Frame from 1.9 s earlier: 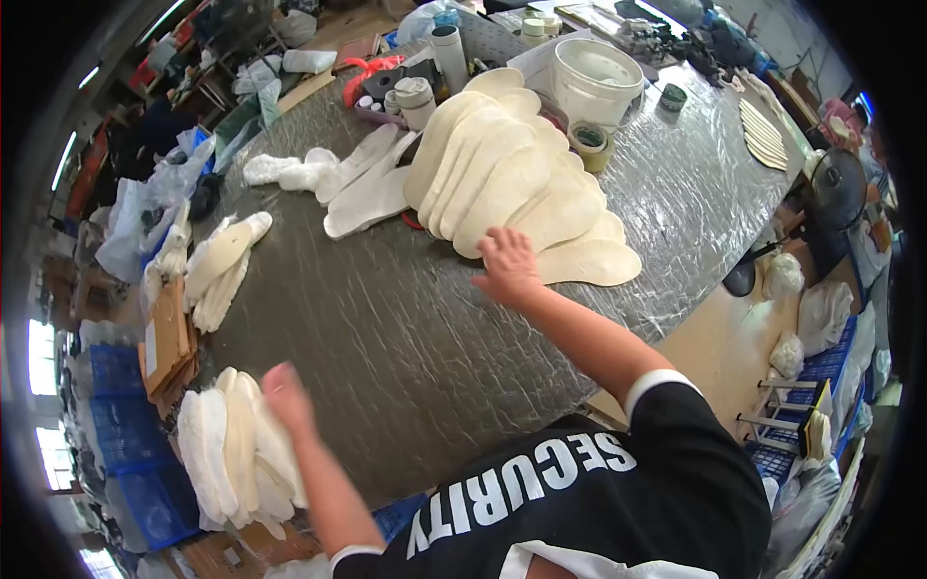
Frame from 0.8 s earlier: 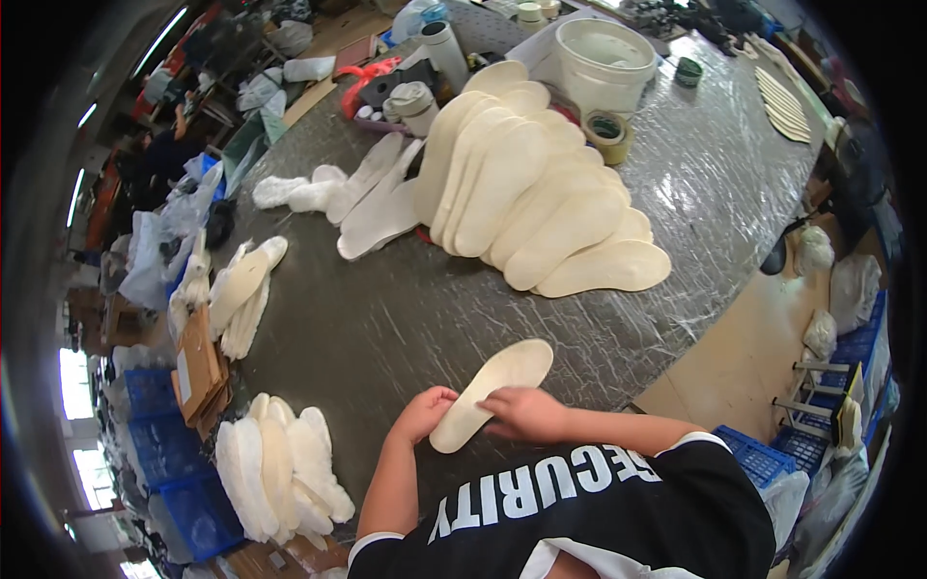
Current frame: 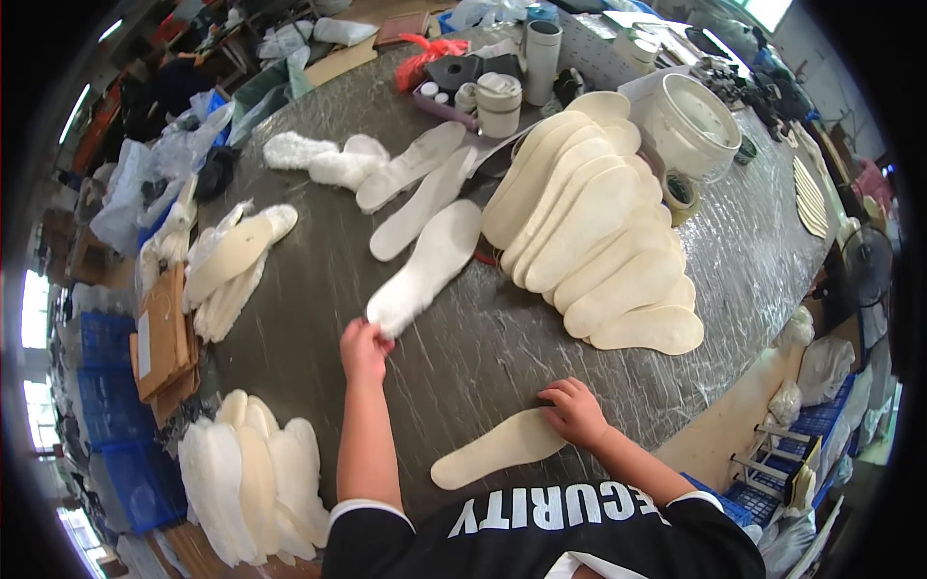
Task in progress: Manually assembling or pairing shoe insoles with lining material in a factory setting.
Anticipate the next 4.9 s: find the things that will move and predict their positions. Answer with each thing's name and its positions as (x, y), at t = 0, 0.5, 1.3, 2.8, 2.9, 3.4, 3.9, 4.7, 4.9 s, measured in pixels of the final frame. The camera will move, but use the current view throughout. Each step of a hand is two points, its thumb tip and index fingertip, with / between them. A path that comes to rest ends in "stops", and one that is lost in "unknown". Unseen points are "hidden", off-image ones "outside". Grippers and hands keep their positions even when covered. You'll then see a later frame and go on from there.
beige felt insole: (501, 446) (490, 477) (401, 434) (414, 424) (415, 424) (415, 423) (416, 422) (472, 423) (455, 434)
white fur lining: (427, 268) (411, 385) (411, 385) (426, 394) (426, 392) (423, 390) (419, 387) (473, 405) (453, 419)
left hand: (375, 327)/(373, 317) (358, 500)/(351, 492) (426, 460)/(382, 432) (427, 463)/(391, 411) (428, 462)/(392, 409) (434, 460)/(393, 408) (434, 459)/(394, 407) (481, 450)/(460, 402) (441, 453)/(434, 435)
right hand: (545, 412)/(543, 398) (559, 462)/(552, 460) (453, 351)/(441, 339) (464, 396)/(443, 386) (464, 397)/(444, 386) (464, 396)/(442, 384) (463, 397)/(443, 385) (521, 441)/(485, 386) (523, 442)/(487, 388)

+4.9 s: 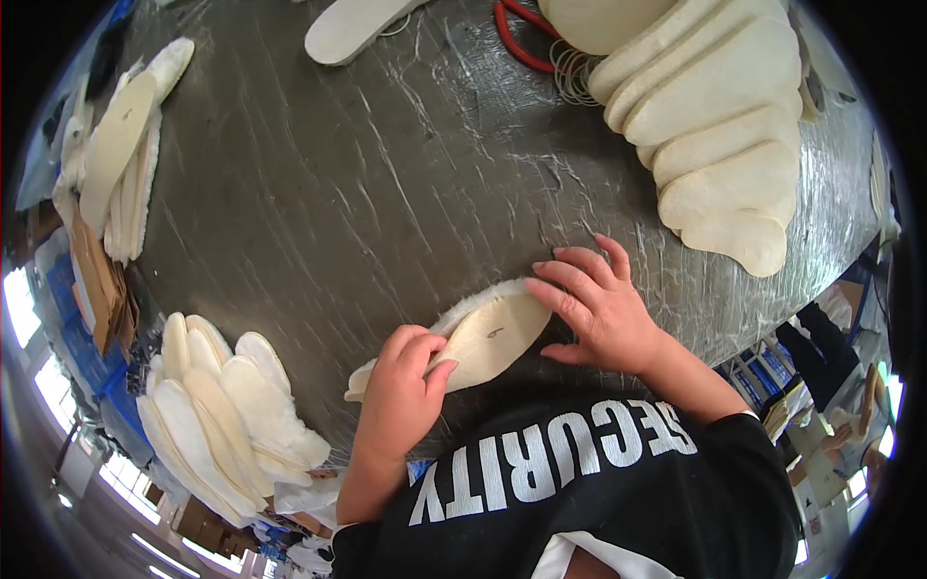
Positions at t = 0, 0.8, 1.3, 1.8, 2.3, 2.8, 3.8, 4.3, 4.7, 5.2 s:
beige felt insole: (471, 347) (494, 331) (549, 309) (575, 320) (560, 309) stops
white fur lining: (463, 308) (474, 306) (473, 303) (507, 304) (485, 297) (483, 296) (489, 315) (497, 307) (496, 312) (517, 306)
left hand: (450, 369)/(439, 345) (422, 360)/(411, 337) (381, 324)/(381, 314) (445, 307)/(450, 311) (466, 313)/(476, 307) (467, 311)/(480, 305) (489, 361)/(475, 321) (467, 349)/(464, 333) (495, 344)/(474, 305) (501, 346)/(491, 319)
right hand: (561, 353)/(524, 284) (569, 358)/(533, 276) (511, 330)/(496, 316) (550, 347)/(544, 337) (520, 299)/(520, 286) (525, 295)/(524, 287) (504, 337)/(510, 322) (517, 341)/(512, 285) (517, 342)/(511, 298) (544, 328)/(550, 291)

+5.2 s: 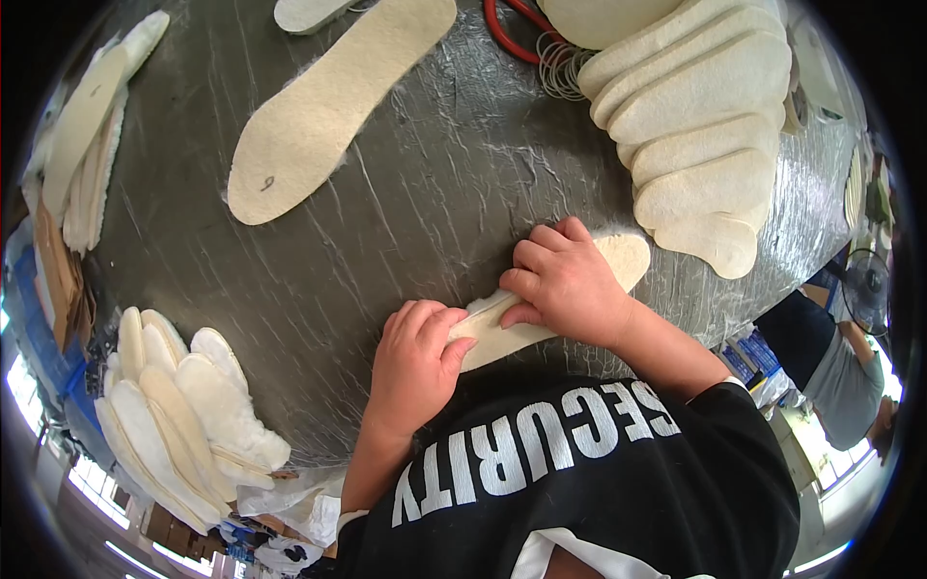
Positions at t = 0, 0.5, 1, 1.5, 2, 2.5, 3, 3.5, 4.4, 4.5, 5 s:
beige felt insole: (529, 305) (531, 309) (492, 359) (538, 376) (534, 379) (522, 362) (516, 366) (518, 351) (263, 397) stops
white fur lining: (485, 303) (485, 351) (483, 397) (562, 407) (558, 412) (532, 394) (522, 396) hidden hidden hidden hidden
fur-lined beige insole: (336, 110) (336, 110) (336, 110) (336, 110) (336, 110) (336, 110) (336, 110) (336, 110) (321, 104) (339, 89) (366, 139)
left hand: (467, 344)/(456, 316) (491, 344)/(481, 319) (444, 326)/(454, 311) (528, 398)/(530, 388) (519, 391)/(513, 392) (501, 380)/(479, 358) (475, 371)/(463, 371) (501, 366)/(493, 301) (260, 198)/(251, 179) (285, 186)/(285, 167) (320, 253)/(310, 223)
right hand: (512, 325)/(519, 288) (509, 331)/(520, 310) (554, 396)/(496, 323) (561, 372)/(510, 366) (548, 366)/(499, 369) (556, 380)/(536, 356) (566, 374)/(548, 354) (532, 366)/(527, 294) (494, 362)/(483, 352) (505, 356)/(497, 344) (489, 307)/(477, 285)

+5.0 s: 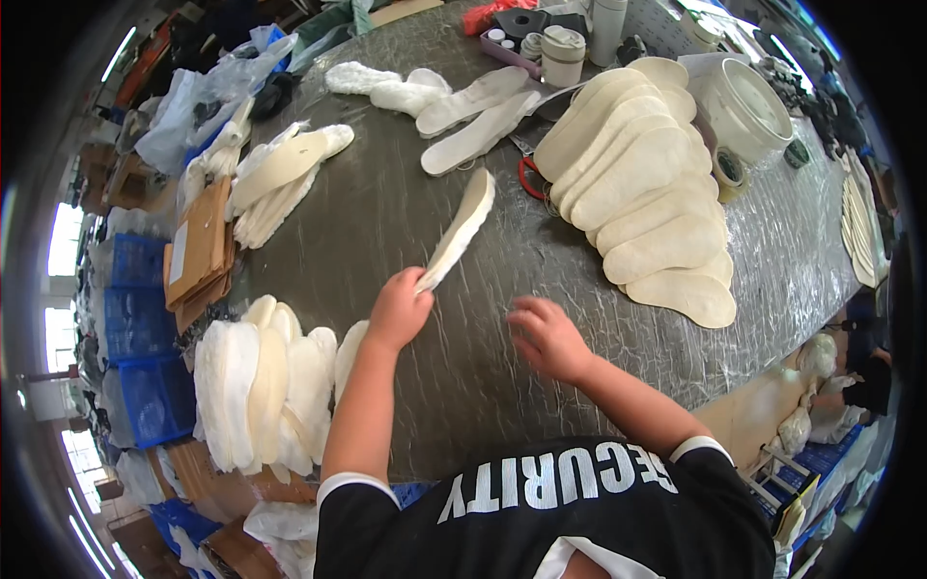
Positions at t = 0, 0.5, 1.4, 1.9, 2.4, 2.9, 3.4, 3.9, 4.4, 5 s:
fur-lined beige insole: (459, 234) (343, 391) (347, 389) (347, 389) (347, 389) (339, 380) (345, 388) (337, 394) stops
white fur lining: (479, 133) (479, 133) (463, 170) (467, 259) (513, 355) (516, 386) (523, 389) (543, 390) stops
stained white fur lining: (472, 101) (472, 101) (472, 101) (472, 101) (472, 101) (472, 101) (472, 101) (472, 101) (472, 101) (463, 208)
left hand: (424, 290)/(422, 276) (304, 348)/(300, 325) (442, 212)/(443, 204) (456, 339)/(442, 331) (482, 423)/(487, 411) (354, 428)/(335, 414) (344, 427)/(336, 415) (459, 396)/(454, 382) (416, 146)/(420, 148) (416, 266)/(418, 262)
right hand: (518, 340)/(511, 320) (485, 383)/(473, 363) (553, 345)/(548, 329) (516, 317)/(520, 301) (537, 271)/(541, 250) (577, 349)/(566, 326) (592, 357)/(584, 339) (615, 356)/(608, 342) (627, 370)/(629, 360) (619, 370)/(624, 358)

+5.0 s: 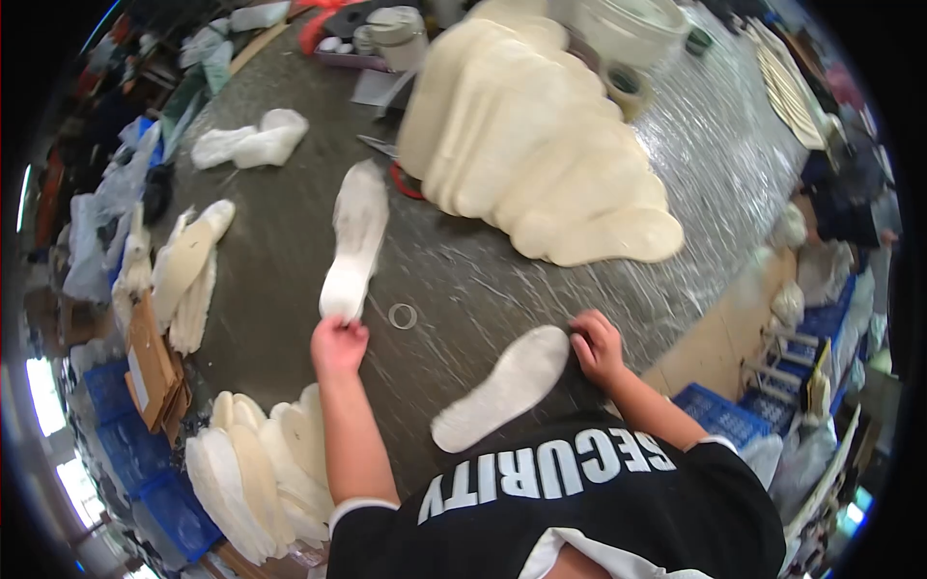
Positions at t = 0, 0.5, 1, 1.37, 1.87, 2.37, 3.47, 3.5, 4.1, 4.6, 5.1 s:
white fur lining: (503, 388) (503, 388) (503, 388) (503, 388) (503, 388) (503, 388) (550, 359) (550, 359) (550, 362) (524, 373) (494, 385)
stained white fur lining: (355, 243) (381, 348) (378, 336) (382, 344) (392, 348) stops
beige felt insole: (616, 236) (596, 231) (647, 281) (669, 312) (667, 355) (558, 419) (526, 380) (526, 380) (528, 379) (528, 378) (519, 383)
left hand: (337, 315)/(337, 310) (348, 417)/(325, 388) (333, 397)/(314, 389) (452, 361)/(437, 340) (632, 391)/(613, 322) (568, 454)/(538, 426) (499, 440)/(481, 403) (498, 440)/(480, 403) (500, 438)/(482, 400) (498, 437)/(483, 396) (505, 438)/(494, 393)
right hand: (572, 340)/(573, 327) (651, 227)/(661, 224) (694, 287)/(693, 279) (712, 337)/(712, 312) (722, 319)/(710, 318) (615, 344)/(614, 335) (566, 358)/(544, 343) (566, 358)/(544, 343) (565, 358)/(544, 343) (566, 358)/(545, 343) (537, 408)/(502, 367)

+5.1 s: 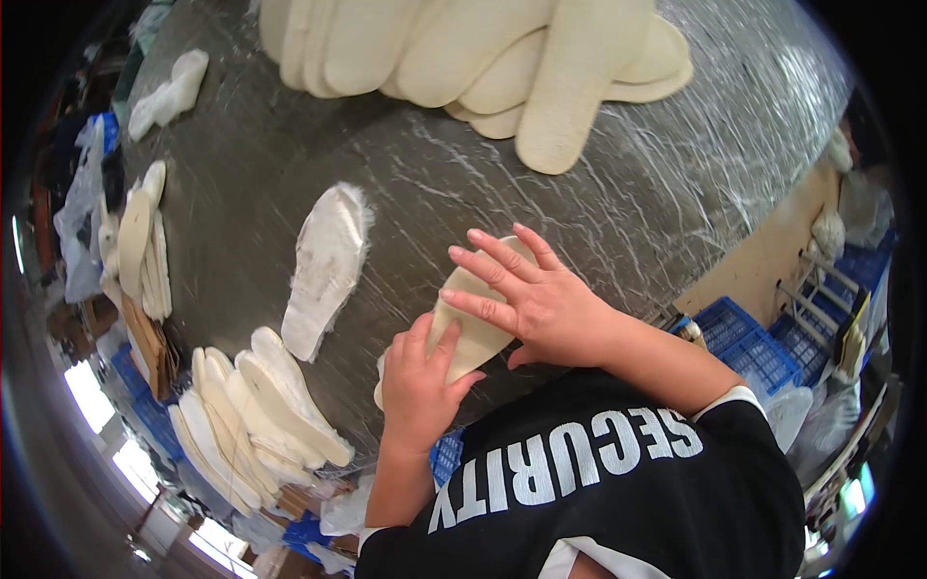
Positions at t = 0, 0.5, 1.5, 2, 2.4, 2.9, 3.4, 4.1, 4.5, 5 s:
white fur lining: (450, 315) (409, 335) (401, 328) (398, 327) (399, 327) (401, 330) (437, 311) (451, 300) (465, 334) (476, 365)
beige felt insole: (466, 321) (457, 337) (454, 327) (452, 327) (452, 327) (453, 327) (482, 312) (490, 302) (477, 297) (470, 324)
left hand: (473, 380)/(451, 324) (400, 400)/(389, 377) (407, 354)/(415, 350) (405, 353)/(413, 348) (403, 355)/(412, 349) (394, 358)/(401, 340) (429, 360)/(412, 340) (484, 359)/(466, 324) (452, 365)/(421, 320) (447, 356)/(445, 347)
right hand: (511, 346)/(446, 295) (476, 387)/(411, 319) (430, 334)/(429, 324) (432, 328)/(431, 318) (435, 327)/(434, 317) (441, 332)/(436, 322) (478, 304)/(461, 280) (478, 307)/(457, 274) (496, 307)/(463, 296) (484, 350)/(465, 319)

